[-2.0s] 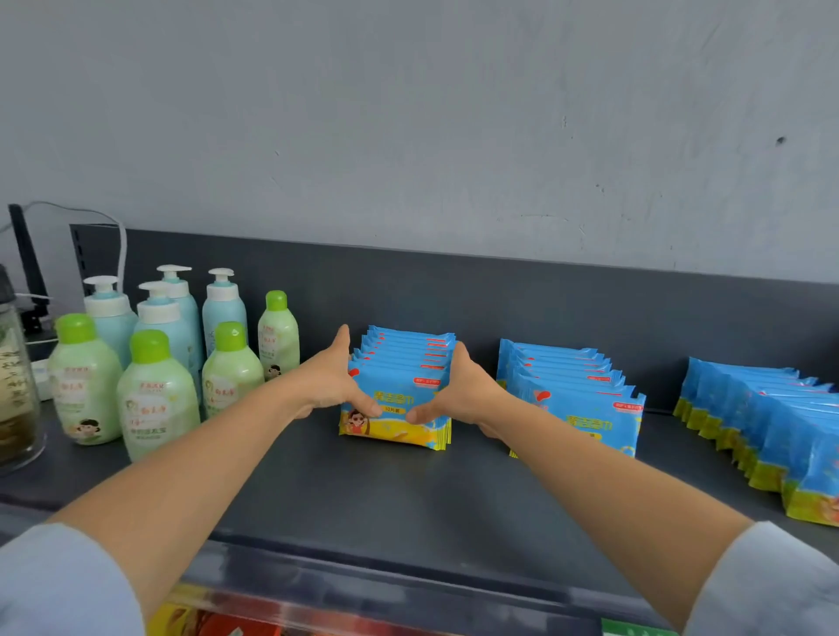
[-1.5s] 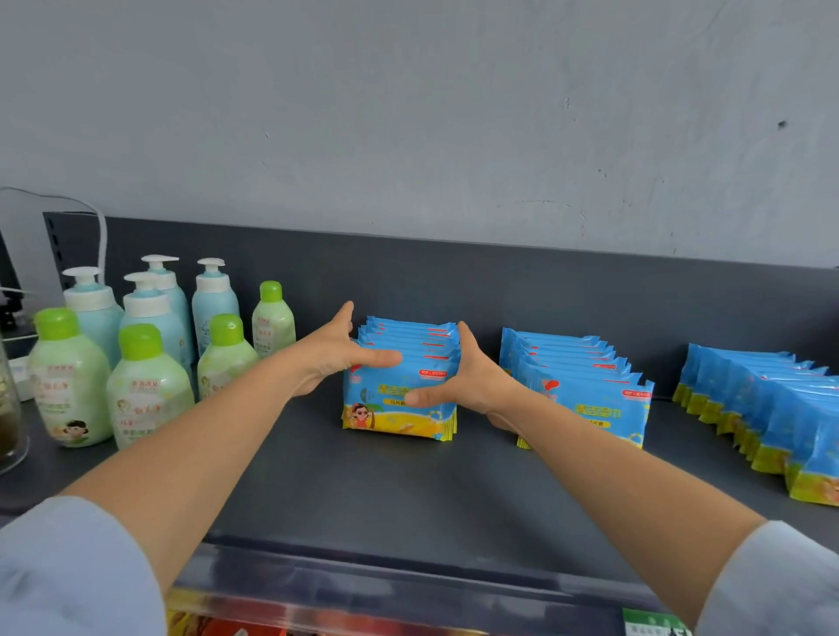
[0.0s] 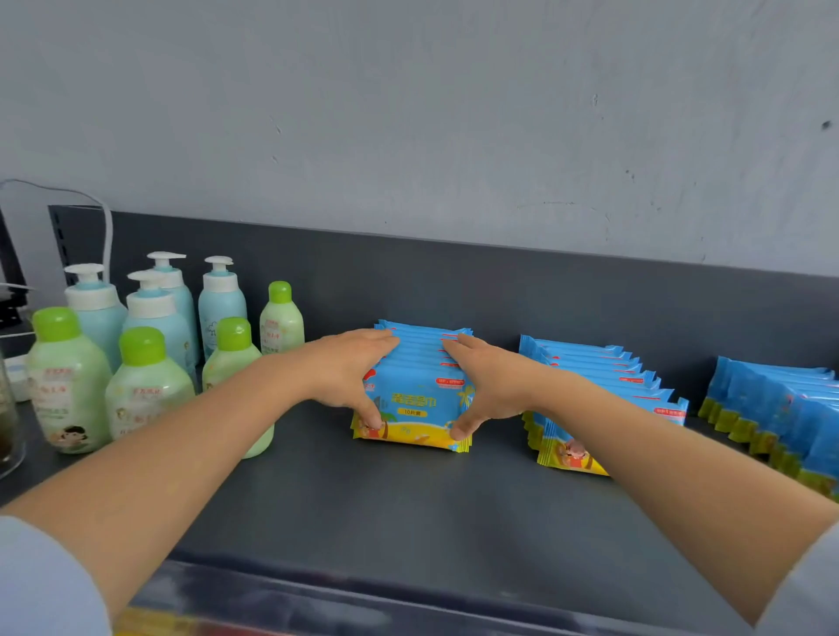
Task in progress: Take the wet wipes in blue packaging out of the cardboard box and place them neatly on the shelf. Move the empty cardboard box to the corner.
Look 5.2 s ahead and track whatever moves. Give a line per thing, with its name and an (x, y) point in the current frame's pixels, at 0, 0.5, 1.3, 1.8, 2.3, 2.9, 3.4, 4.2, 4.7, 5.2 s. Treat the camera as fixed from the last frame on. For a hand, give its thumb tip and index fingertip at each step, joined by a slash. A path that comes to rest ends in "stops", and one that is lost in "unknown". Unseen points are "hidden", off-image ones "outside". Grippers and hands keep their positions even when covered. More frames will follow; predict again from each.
left hand: (387, 421)/(398, 334) (394, 419)/(400, 330) (444, 365)/(442, 312) (532, 360)/(522, 329) (799, 438)/(769, 390) outside unknown
right hand: (449, 436)/(442, 341) (451, 429)/(443, 336) (460, 397)/(471, 316) (605, 393)/(612, 318) outside unknown

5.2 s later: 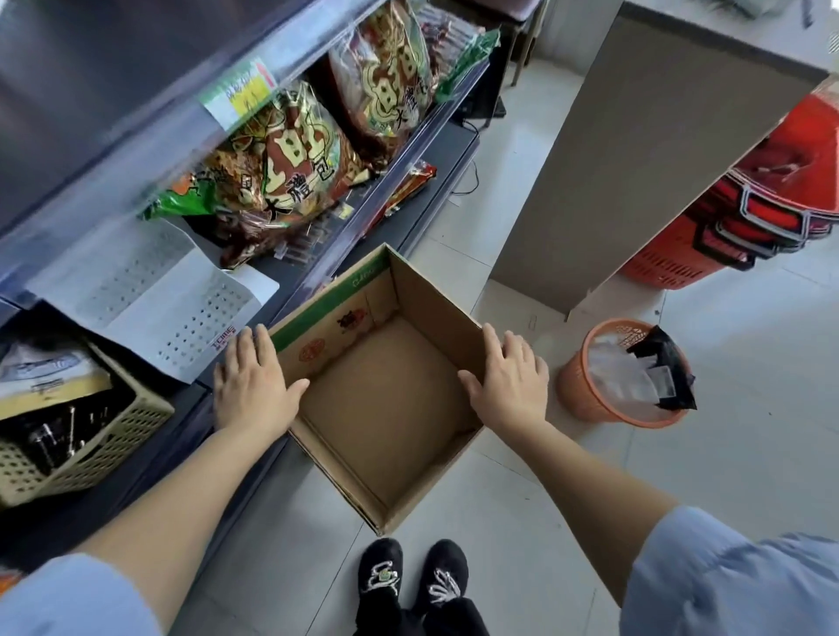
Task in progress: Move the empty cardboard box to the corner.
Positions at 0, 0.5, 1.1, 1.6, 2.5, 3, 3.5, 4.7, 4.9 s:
empty cardboard box with green stripe: (381, 389) (392, 394) (622, 328) outside outside outside outside outside outside
left hand: (306, 374)/(251, 322) (320, 368)/(268, 319) (479, 266)/(436, 183) outside outside outside outside outside outside
right hand: (463, 363)/(490, 319) (478, 364)/(503, 323) (713, 330)/(773, 281) outside outside outside outside outside outside

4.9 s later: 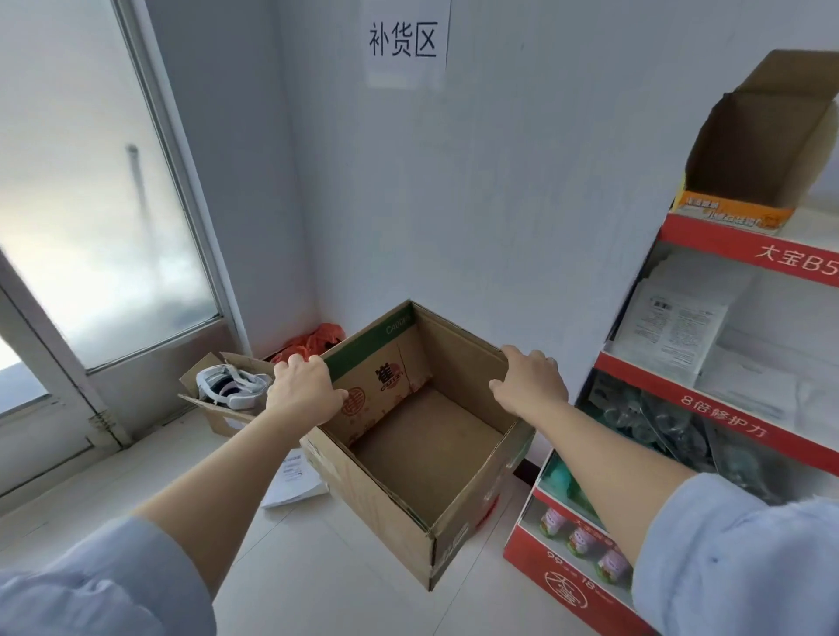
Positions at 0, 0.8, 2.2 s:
empty cardboard box with green stripe: (418, 435) (434, 348) (442, 378)
left hand: (347, 387)/(320, 367) (392, 320)/(375, 310) (410, 368)/(395, 350)
right hand: (494, 376)/(504, 345) (483, 318)/(490, 303) (475, 379)/(484, 360)

